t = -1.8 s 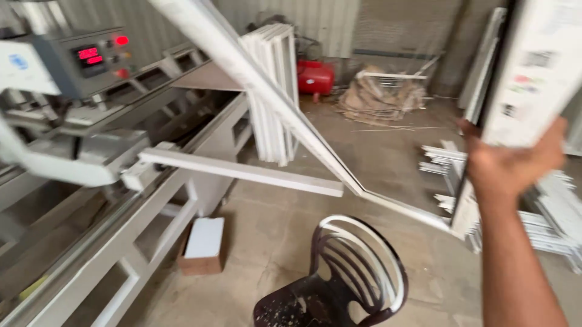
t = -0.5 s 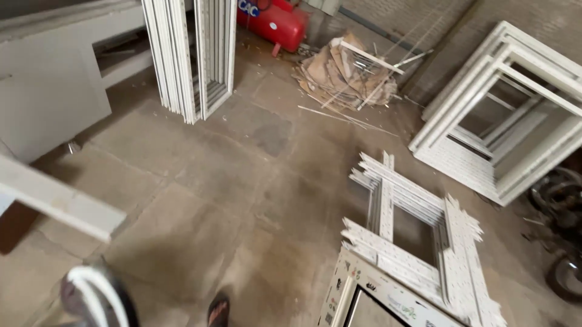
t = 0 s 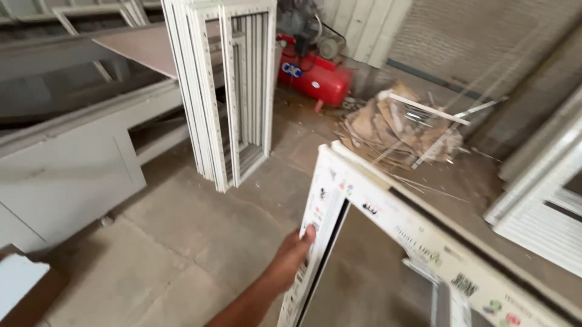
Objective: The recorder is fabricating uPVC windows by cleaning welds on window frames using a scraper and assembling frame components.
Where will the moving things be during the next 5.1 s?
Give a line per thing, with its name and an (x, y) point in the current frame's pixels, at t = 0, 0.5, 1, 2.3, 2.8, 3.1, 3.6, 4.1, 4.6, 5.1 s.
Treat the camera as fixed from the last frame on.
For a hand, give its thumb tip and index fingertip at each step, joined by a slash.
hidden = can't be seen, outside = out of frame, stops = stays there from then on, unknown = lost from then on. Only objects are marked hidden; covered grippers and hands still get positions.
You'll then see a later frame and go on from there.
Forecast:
white uPVC window frame: (409, 254) (358, 131) (304, 66) (257, 54) (238, 86) (264, 36) (276, 31) (285, 25) (285, 12) (276, 14)
left hand: (312, 231)/(321, 233) (240, 97)/(266, 95) (235, 70)/(243, 70) unknown

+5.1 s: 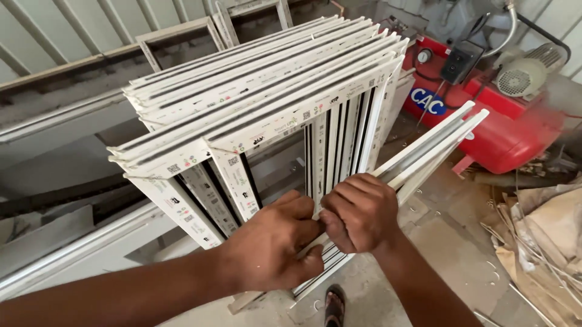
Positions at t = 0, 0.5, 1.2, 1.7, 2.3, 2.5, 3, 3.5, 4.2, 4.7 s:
white uPVC window frame: (373, 204) (372, 213) (347, 197) (344, 197) (347, 203) (353, 204) (352, 199) (362, 192) (378, 188) (394, 188)
cream plastic spacer block: hidden (293, 235) (249, 251) (262, 258) (266, 263) (268, 265) (267, 265) (266, 262) (265, 272) (269, 261)
left hand: (314, 255)/(298, 252) (301, 263)/(291, 246) (288, 254)/(262, 235) (293, 257)/(269, 242) (294, 259)/(271, 252) (296, 263)/(273, 255) (295, 259)/(270, 256) (296, 262)/(277, 255) (284, 256)/(296, 262) (278, 232)/(295, 255)
right hand: (323, 207)/(330, 205) (353, 191)/(361, 193) (328, 200)/(319, 191) (312, 216)/(311, 204) (304, 228)/(289, 221) (320, 222)/(299, 214) (317, 216)/(306, 209) (312, 238)/(324, 212) (321, 246)/(316, 203) (328, 233)/(333, 206)

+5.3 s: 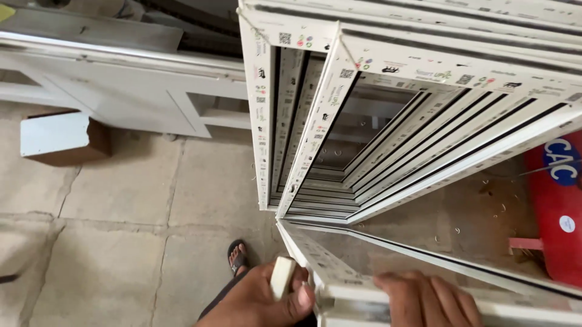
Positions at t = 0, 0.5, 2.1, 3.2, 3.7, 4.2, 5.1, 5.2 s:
white uPVC window frame: (418, 286) (404, 283) (458, 249) (347, 248) (199, 190) (185, 145) (99, 162) (99, 172)
cream plastic spacer block: (282, 276) (232, 266) (359, 236) (194, 281) (85, 184) (42, 39) (64, 130) (73, 143)
cream plastic spacer block: hidden hidden hidden hidden (59, 81) (59, 81) (135, 99) (144, 101)
left hand: (312, 286)/(312, 285) (276, 265)/(267, 282) (372, 247)/(371, 233) (207, 274)/(207, 276) (114, 171)/(61, 165) outside (14, 79)/(69, 88) (27, 92)/(91, 107)
right hand: (365, 299)/(390, 289) (348, 309)/(388, 291) unknown

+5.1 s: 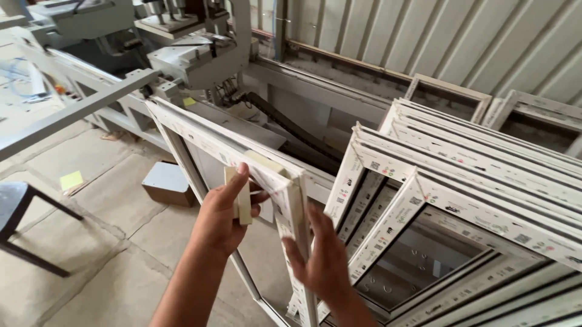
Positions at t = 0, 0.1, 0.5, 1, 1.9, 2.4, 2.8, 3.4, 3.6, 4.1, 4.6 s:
white uPVC window frame: (250, 223) (251, 229) (239, 235) (246, 230) (289, 235) (281, 230) (287, 228) (290, 250) (288, 244) (298, 250) (303, 253)
cream plastic spacer block: (242, 198) (240, 206) (208, 179) (223, 193) (216, 161) (298, 134) (291, 139) (338, 191) (347, 192) (367, 221) (379, 240)
cream plastic spacer block: (265, 187) (270, 190) (293, 203) (309, 248) (356, 315) (337, 305) hidden hidden hidden hidden hidden
cream plastic spacer block: (266, 163) (266, 163) (266, 163) (266, 163) (266, 163) (266, 163) (266, 163) (314, 196) (329, 207) (365, 232) (382, 245)
left hand: (240, 168)/(253, 176) (239, 174)/(256, 188) (207, 142)/(214, 159) (223, 156)/(228, 165) (253, 153)/(243, 162) (306, 139)/(301, 142) (299, 142)/(293, 145) (330, 197)/(330, 186) (338, 186)/(340, 187) (356, 214)/(352, 213) (366, 238)/(367, 227)
right hand: (284, 236)/(308, 206) (274, 224)/(296, 190) (256, 204)/(291, 199) (300, 255)/(317, 254) (343, 311)/(360, 309) (335, 295)/(339, 289) outside (363, 265)/(357, 226) (377, 261)/(396, 241) (379, 287)/(381, 250) (383, 304)/(409, 284)

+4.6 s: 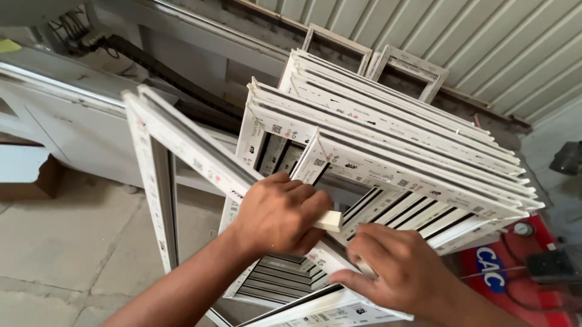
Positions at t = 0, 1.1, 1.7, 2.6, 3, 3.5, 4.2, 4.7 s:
white uPVC window frame: (246, 250) (254, 245) (261, 237) (233, 211) (202, 196) (192, 186) (298, 296) (358, 299)
cream plastic spacer block: (327, 221) (319, 237) (323, 230) (217, 140) (204, 252) (241, 264) (197, 235) (174, 265)
cream plastic spacer block: hidden (362, 266) (396, 284) (309, 294) hidden hidden outside outside
cream plastic spacer block: (364, 266) (384, 277) (426, 295) hidden hidden hidden outside outside
left hand: (313, 220)/(314, 210) (309, 235)/(308, 222) (307, 228)/(311, 216) (229, 126)/(230, 130) (219, 253)/(214, 238) (264, 275)/(255, 262) (207, 194)/(203, 191) (180, 239)/(181, 245)
right hand: (335, 282)/(358, 258) (354, 285)/(337, 258) (401, 309)/(357, 259) (287, 300)/(294, 266) (274, 268)/(281, 245) (259, 269)/(283, 229) outside outside

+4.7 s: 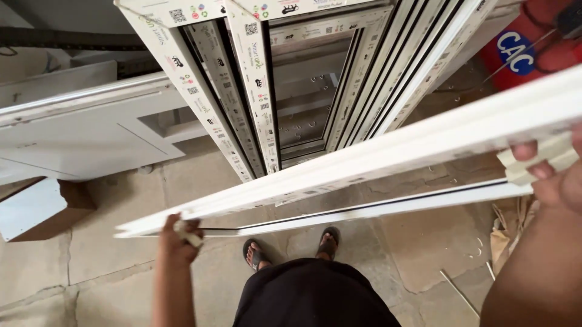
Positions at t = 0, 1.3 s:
white uPVC window frame: (355, 186) (411, 130)
cream plastic spacer block: (188, 234) (285, 216)
left hand: (178, 213)/(183, 216) (287, 180)/(299, 189)
right hand: outside/(544, 128) (299, 191)/(303, 176)

